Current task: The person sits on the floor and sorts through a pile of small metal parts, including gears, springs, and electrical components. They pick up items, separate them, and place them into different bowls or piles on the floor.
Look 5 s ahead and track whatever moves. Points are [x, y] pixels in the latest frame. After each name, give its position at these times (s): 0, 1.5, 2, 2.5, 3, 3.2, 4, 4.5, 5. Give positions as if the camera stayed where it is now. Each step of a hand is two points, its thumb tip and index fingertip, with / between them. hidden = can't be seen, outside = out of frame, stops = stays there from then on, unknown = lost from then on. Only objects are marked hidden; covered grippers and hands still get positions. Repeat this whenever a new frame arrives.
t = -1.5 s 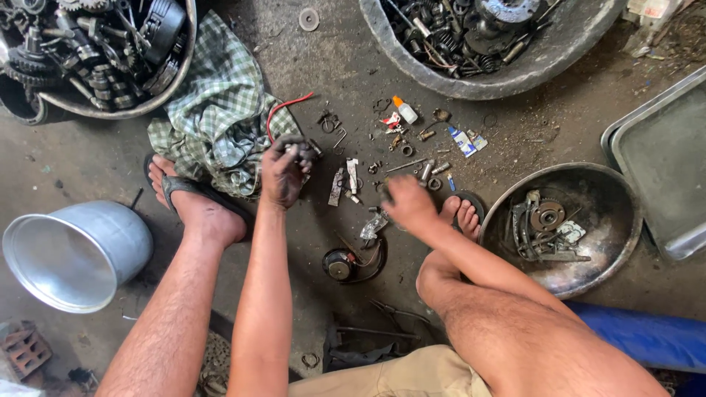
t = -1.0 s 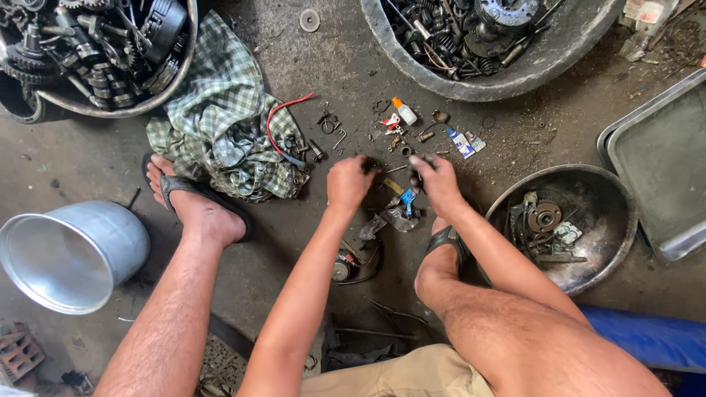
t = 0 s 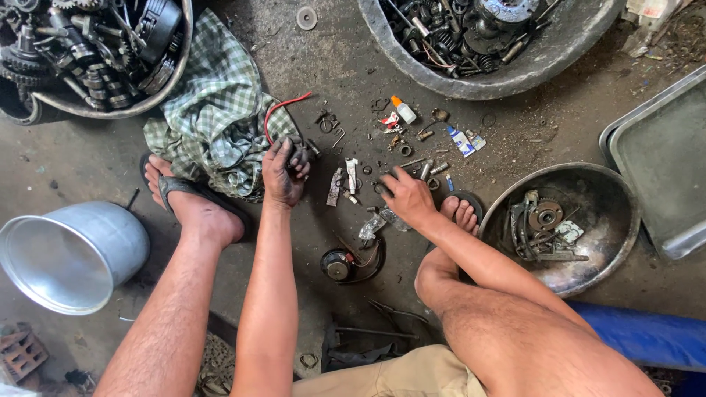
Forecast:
handful of small dark metal parts: [295, 164] [308, 154] [306, 153] [304, 152] [301, 151] [319, 157] [386, 181] [411, 139] [426, 136]
left hand: [287, 137]/[298, 138] [322, 159]/[318, 150] [334, 183]/[322, 173] [326, 186]/[317, 173] [310, 136]/[314, 138] [334, 162]/[331, 152] [384, 151]/[398, 168] [390, 159]/[389, 172] [388, 151]/[385, 143]
right hand: [383, 194]/[383, 178] [384, 188]/[385, 178] [394, 195]/[397, 180] [412, 170]/[409, 174] [406, 167]/[407, 176] [407, 167]/[407, 171] [390, 183]/[388, 181] [405, 143]/[410, 133] [414, 144]/[418, 134]

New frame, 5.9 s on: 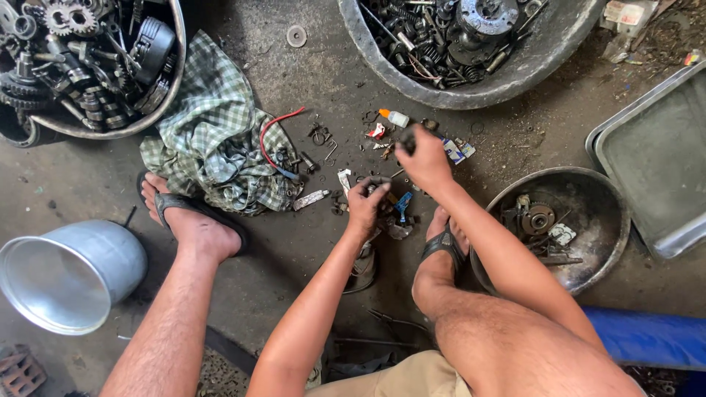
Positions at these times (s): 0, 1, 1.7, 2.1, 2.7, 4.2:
handful of small dark metal parts: [407, 142] [435, 183] [444, 200] [432, 173] [409, 123] [412, 182]
left hand: [390, 188]/[388, 184] [409, 178]/[398, 174] [462, 205]/[460, 190] [453, 213]/[461, 196] [293, 144]/[292, 134] [391, 174]/[388, 169]
right hand: [398, 149]/[406, 138] [454, 163]/[441, 170] [422, 183]/[412, 192] [417, 185]/[409, 191] [407, 90]/[394, 104] [417, 154]/[411, 169]

